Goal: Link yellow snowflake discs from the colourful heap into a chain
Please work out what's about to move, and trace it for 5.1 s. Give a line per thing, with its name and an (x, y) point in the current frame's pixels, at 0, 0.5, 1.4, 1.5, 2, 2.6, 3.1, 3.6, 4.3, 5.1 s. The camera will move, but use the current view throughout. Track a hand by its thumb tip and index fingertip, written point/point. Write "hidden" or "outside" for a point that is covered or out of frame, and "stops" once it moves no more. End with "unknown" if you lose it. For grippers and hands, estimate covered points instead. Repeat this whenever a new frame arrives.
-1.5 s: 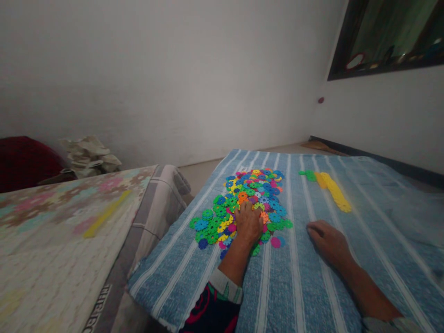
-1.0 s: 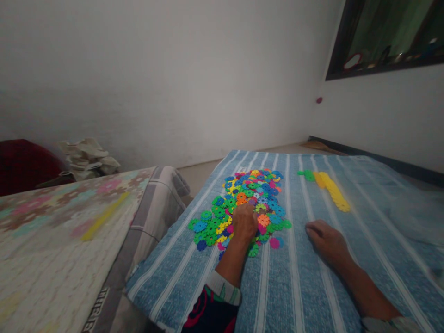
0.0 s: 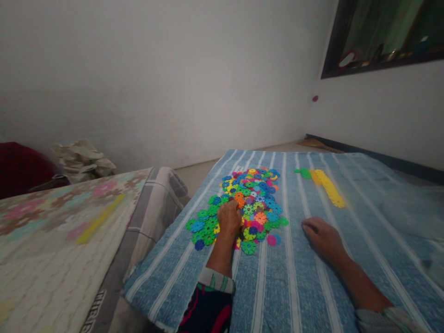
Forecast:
left hand: (236, 211)/(239, 210) (225, 207)/(227, 204) (230, 211)/(230, 209) (229, 211)/(230, 208) (235, 209)/(239, 206) (231, 208)/(232, 206) (235, 208)/(235, 205) (231, 208)/(232, 204) (236, 212)/(238, 207) (234, 209)/(235, 209)
right hand: (305, 226)/(301, 228) (306, 226)/(302, 227) (306, 226)/(302, 227) (306, 226)/(302, 227) (306, 226)/(302, 228) (307, 227)/(302, 228) (256, 220)/(250, 215) (249, 219)/(248, 215) (252, 207)/(256, 210) unknown

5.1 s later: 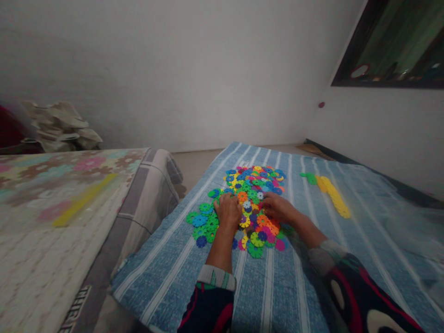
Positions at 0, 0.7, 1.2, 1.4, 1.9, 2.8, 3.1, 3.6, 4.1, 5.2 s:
small bunch of yellow snowflake discs: hidden hidden hidden hidden (251, 205) (264, 201) (267, 204) (273, 202) (328, 178) (325, 187)
left hand: (239, 205)/(240, 205) (237, 202)/(239, 201) (232, 202)/(236, 203) (232, 202)/(235, 203) (234, 201)/(236, 203) (264, 207)/(266, 208) (266, 208)/(264, 209) (274, 208)/(271, 210) (269, 206)/(266, 210) (253, 199)/(250, 202)

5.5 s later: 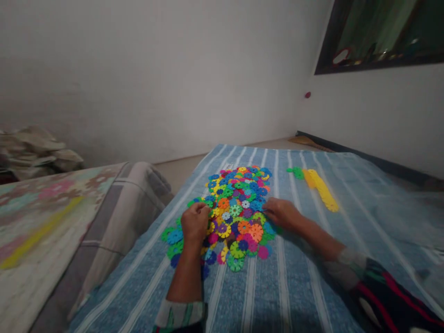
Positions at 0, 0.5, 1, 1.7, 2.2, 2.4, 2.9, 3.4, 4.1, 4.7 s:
small bunch of yellow snowflake discs: hidden hidden hidden hidden (212, 209) (202, 210) (206, 211) (217, 210) (297, 183) (310, 181)
left hand: (208, 207)/(209, 208) (201, 207)/(202, 203) (192, 205)/(194, 203) (193, 206)/(196, 205) (212, 212)/(213, 211) (205, 209)/(208, 208) (209, 211)/(211, 210) (220, 210)/(220, 210) (238, 207)/(237, 207) (235, 208)/(234, 210)
right hand: (266, 211)/(265, 214) (223, 225)/(223, 223) (233, 214)/(238, 213) (232, 207)/(232, 210) (221, 205)/(221, 213) (225, 212)/(225, 213) (230, 210)/(232, 213) (222, 211)/(226, 211) (297, 186)/(296, 187) (314, 183)/(312, 180)

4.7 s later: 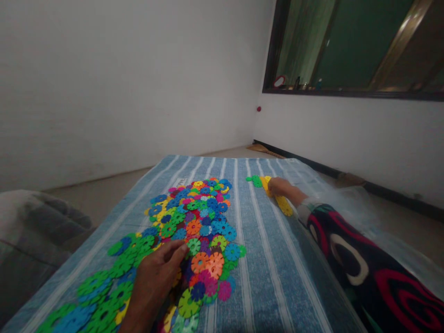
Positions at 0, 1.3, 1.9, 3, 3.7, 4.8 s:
green snowflake disc: hidden hidden hidden hidden (185, 234) (225, 245)
left hand: (187, 247)/(187, 248) (186, 248)/(186, 250) (156, 253)/(159, 244) (183, 233)/(180, 232) (181, 237)/(180, 232) (217, 244)/(212, 247)
right hand: (273, 193)/(271, 190) (266, 197)/(260, 194) (244, 246)/(241, 249) (244, 242)/(239, 245) (244, 243)/(239, 246) (229, 238)/(224, 242)

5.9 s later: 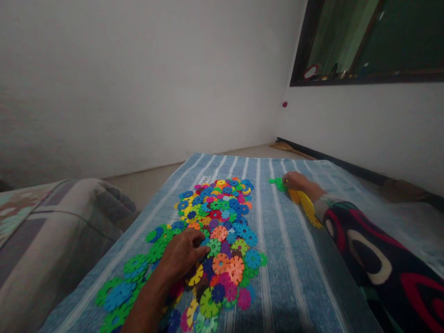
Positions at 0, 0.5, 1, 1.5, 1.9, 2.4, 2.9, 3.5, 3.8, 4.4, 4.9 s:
heap of colourful snowflake discs: (201, 241) (201, 241) (201, 241) (201, 241) (201, 241) (201, 241) (201, 241) (203, 249) (208, 243) (210, 238) (210, 231)
green snowflake disc: hidden hidden (214, 244) (230, 244) (280, 186) (282, 188) stops
left hand: (207, 246)/(202, 245) (210, 251)/(211, 245) (214, 244)/(205, 245) (229, 244)/(220, 244) (208, 226)/(205, 235) (206, 228)/(203, 238) (169, 239)/(163, 239) (165, 274)/(141, 266) (190, 256)/(170, 244) (221, 236)/(220, 214) (215, 227)/(219, 220)
right hand: (289, 184)/(285, 185) (288, 185)/(283, 183) (267, 199)/(264, 201) (234, 243)/(234, 246) (283, 184)/(279, 186) unknown

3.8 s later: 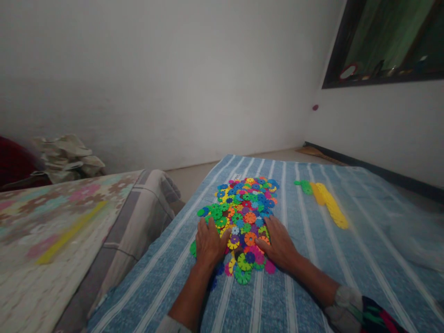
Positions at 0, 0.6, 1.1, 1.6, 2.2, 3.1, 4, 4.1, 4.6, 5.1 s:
green snowflake disc: hidden hidden (251, 213) (290, 191) (308, 187) (282, 192) (307, 188) stops
left hand: (226, 229)/(212, 219) (250, 218)/(249, 202) (246, 210)/(248, 206) (243, 207)/(241, 210) (242, 207)/(240, 208) (250, 205)/(248, 205) (241, 204)/(240, 204) (238, 205)/(238, 204) (242, 211)/(237, 211) (242, 212)/(238, 210)
right hand: (257, 240)/(263, 219) (254, 223)/(256, 208) (257, 215)/(255, 214) (294, 193)/(292, 195) (314, 185)/(309, 184) (286, 195)/(282, 198) (311, 188)/(308, 189) (304, 191)/(301, 193) (255, 200)/(257, 202) (250, 199)/(250, 198)

